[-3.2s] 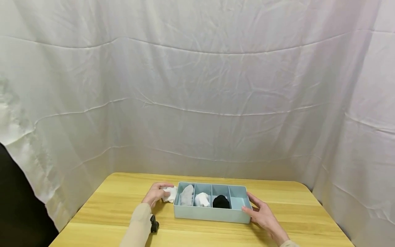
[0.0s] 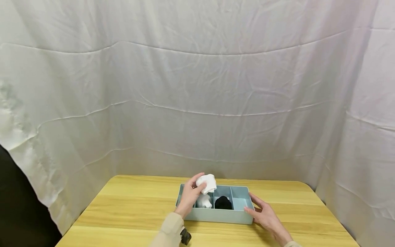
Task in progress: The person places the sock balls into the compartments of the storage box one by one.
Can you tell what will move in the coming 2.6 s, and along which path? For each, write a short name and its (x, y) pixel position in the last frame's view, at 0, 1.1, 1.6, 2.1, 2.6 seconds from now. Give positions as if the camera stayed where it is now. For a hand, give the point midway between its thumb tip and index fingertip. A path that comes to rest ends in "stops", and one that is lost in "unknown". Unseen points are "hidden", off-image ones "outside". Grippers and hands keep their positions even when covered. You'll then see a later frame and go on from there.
white sock ball: hidden (234, 192) (235, 194) (237, 197) (241, 203)

